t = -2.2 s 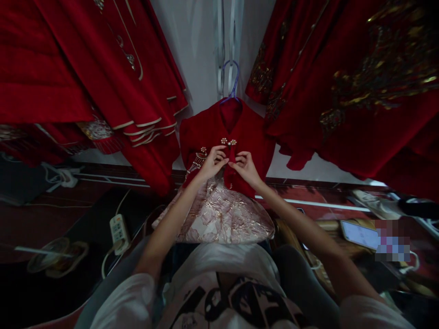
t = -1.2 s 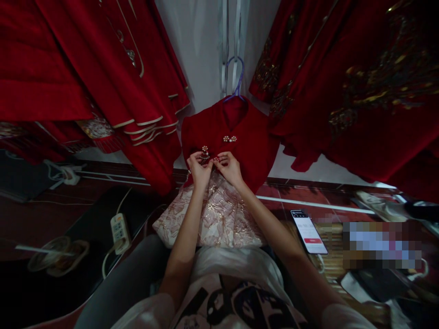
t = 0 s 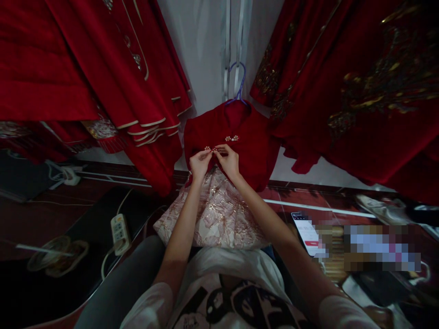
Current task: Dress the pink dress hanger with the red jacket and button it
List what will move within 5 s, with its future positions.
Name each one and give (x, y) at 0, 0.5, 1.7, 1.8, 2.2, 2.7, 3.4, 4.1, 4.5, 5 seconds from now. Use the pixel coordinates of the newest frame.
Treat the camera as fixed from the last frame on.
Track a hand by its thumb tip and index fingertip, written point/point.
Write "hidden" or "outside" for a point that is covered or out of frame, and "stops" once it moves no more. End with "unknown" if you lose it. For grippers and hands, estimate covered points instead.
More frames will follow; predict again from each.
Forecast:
left hand: (212, 153)/(210, 150) (203, 165)/(200, 163) (213, 174)/(211, 170) (219, 178)/(217, 175) (214, 178)/(211, 174) (217, 178)/(215, 174) (219, 174)/(218, 172) (218, 176)/(215, 173) (216, 178)/(216, 174) (211, 177)/(209, 169)
right hand: (216, 151)/(215, 149) (237, 168)/(235, 167) (234, 171)/(241, 171) (239, 168)/(246, 168) (223, 178)/(228, 176) (220, 176)/(223, 176) (223, 171)/(224, 172) (222, 174)/(223, 174) (222, 175)/(222, 173) (226, 173)/(227, 172)

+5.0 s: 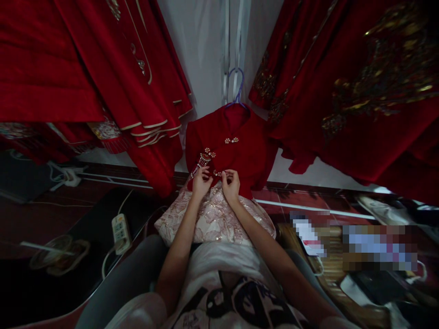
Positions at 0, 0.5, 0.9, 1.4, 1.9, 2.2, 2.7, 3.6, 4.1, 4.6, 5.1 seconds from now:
red jacket: (230, 149) (230, 149) (230, 149) (230, 149) (231, 150) (231, 149) (233, 150) (234, 152) (231, 154) (234, 126) (232, 142)
pink brocade dress: (216, 216) (216, 216) (216, 216) (216, 216) (216, 216) (216, 216) (216, 216) (216, 216) (216, 216) (216, 216) (223, 193)
left hand: (211, 177)/(209, 169) (210, 175)/(209, 170) (217, 176)/(215, 174) (213, 163)/(214, 165) (209, 152)/(211, 152) (210, 153)/(212, 153) (230, 143)/(229, 137) (235, 137)/(232, 135) (228, 139)/(228, 131) (185, 118)/(186, 112) (184, 152)/(182, 152)
right hand: (226, 173)/(226, 172) (229, 173)/(228, 174) (222, 175)/(222, 173) (223, 178)/(223, 176) (224, 180)/(224, 178) (223, 180)/(223, 178) (228, 181)/(227, 181) (232, 169)/(231, 169) (223, 128)/(233, 124) (266, 124)/(276, 119) (288, 118)/(286, 132)

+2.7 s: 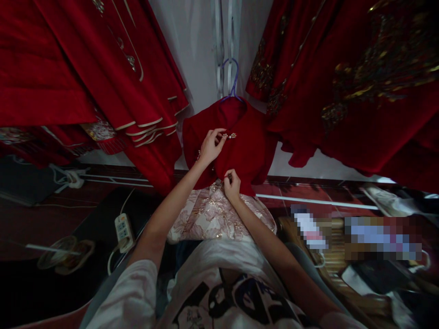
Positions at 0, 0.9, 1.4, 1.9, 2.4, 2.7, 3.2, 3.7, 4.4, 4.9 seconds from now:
red jacket: (230, 146) (231, 148) (227, 151) (229, 121) (228, 138) (186, 172) stops
pink brocade dress: (216, 213) (216, 213) (216, 213) (216, 213) (222, 191) (221, 190) (222, 191) (220, 198) stops
left hand: (227, 139)/(226, 133) (232, 133)/(228, 130) (224, 135)/(224, 127) (180, 115)/(180, 109) (180, 150)/(179, 150) (198, 137)/(192, 123) (189, 120)/(188, 127) (218, 138)/(217, 145) (233, 141)/(235, 145) (232, 140)/(234, 144)
right hand: (227, 178)/(226, 178) (230, 166)/(228, 166) (219, 124)/(230, 119) (263, 117)/(274, 112) (286, 110)/(285, 125) (271, 118)/(271, 122) (287, 113)/(284, 118) (265, 146)/(268, 147) (295, 125)/(299, 126) (297, 124)/(301, 124)

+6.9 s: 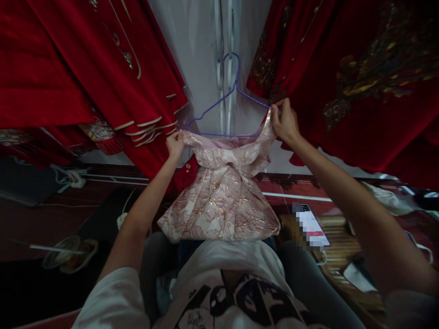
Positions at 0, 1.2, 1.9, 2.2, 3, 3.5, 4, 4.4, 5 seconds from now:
red jacket: (187, 175) (189, 171) (185, 142) (190, 136) (212, 125) (226, 124) (238, 124) (235, 126) (234, 122)
pink brocade dress: (222, 189) (224, 184) (222, 177) (221, 182) (223, 205) stops
purple hanger: (235, 97) (237, 92) (238, 86) (231, 89) (233, 84) stops
left hand: (181, 130)/(184, 134) (192, 164)/(189, 153) (191, 101)/(186, 103) (199, 89)/(193, 92) (209, 113)/(210, 105) (211, 119)/(209, 102) (214, 118)/(210, 105) (208, 123)/(205, 108) (205, 110)/(203, 109)
right hand: (274, 105)/(270, 104) (267, 100)/(265, 109) (275, 93)/(273, 100) (263, 101)/(264, 106) (237, 122)/(240, 129) (251, 115)/(253, 110) (307, 105)/(301, 97) (271, 123)/(273, 123) (279, 105)/(281, 109)

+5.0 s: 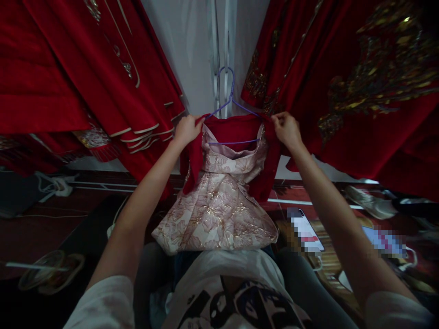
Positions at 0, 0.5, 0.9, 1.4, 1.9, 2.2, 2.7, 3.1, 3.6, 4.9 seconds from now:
red jacket: (230, 132) (228, 131) (225, 135) (224, 148) stops
left hand: (203, 120)/(200, 118) (197, 126)/(192, 129) (219, 149)/(220, 144) (219, 152)/(214, 149) (222, 150)/(222, 149) (221, 148)/(221, 146) (220, 151)/(221, 149) (226, 156)/(223, 152) (221, 152)/(221, 150) (227, 153)/(228, 150)
right hand: (272, 117)/(274, 120) (259, 131)/(268, 129) (239, 137)/(246, 138) (224, 154)/(231, 144) (229, 150)/(229, 145) (228, 151)/(230, 145) (225, 150)/(228, 145) (225, 149)/(227, 144) (226, 149)/(227, 145) (227, 146)/(229, 140)

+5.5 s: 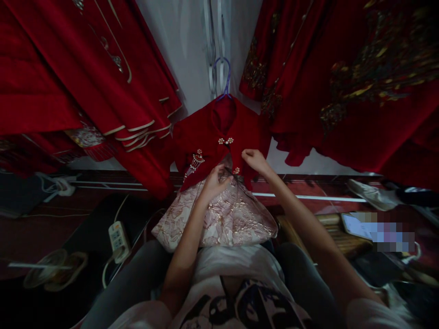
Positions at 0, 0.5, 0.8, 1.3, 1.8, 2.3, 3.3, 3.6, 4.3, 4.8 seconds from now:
left hand: (232, 178)/(227, 166) (222, 163)/(220, 163) (212, 156)/(209, 157) (215, 161)/(214, 160) (194, 160)/(192, 158) (201, 152)/(198, 150) (202, 150)/(201, 147) (203, 150)/(201, 147) (197, 164)/(198, 161) (210, 180)/(212, 174)
right hand: (243, 155)/(243, 159) (234, 161)/(234, 150) (227, 160)/(230, 151) (215, 165)/(219, 161) (213, 160)/(215, 154) (210, 158)/(210, 155) (206, 148)/(204, 146) (207, 147)/(205, 145) (225, 172)/(223, 169) (225, 171)/(224, 165)

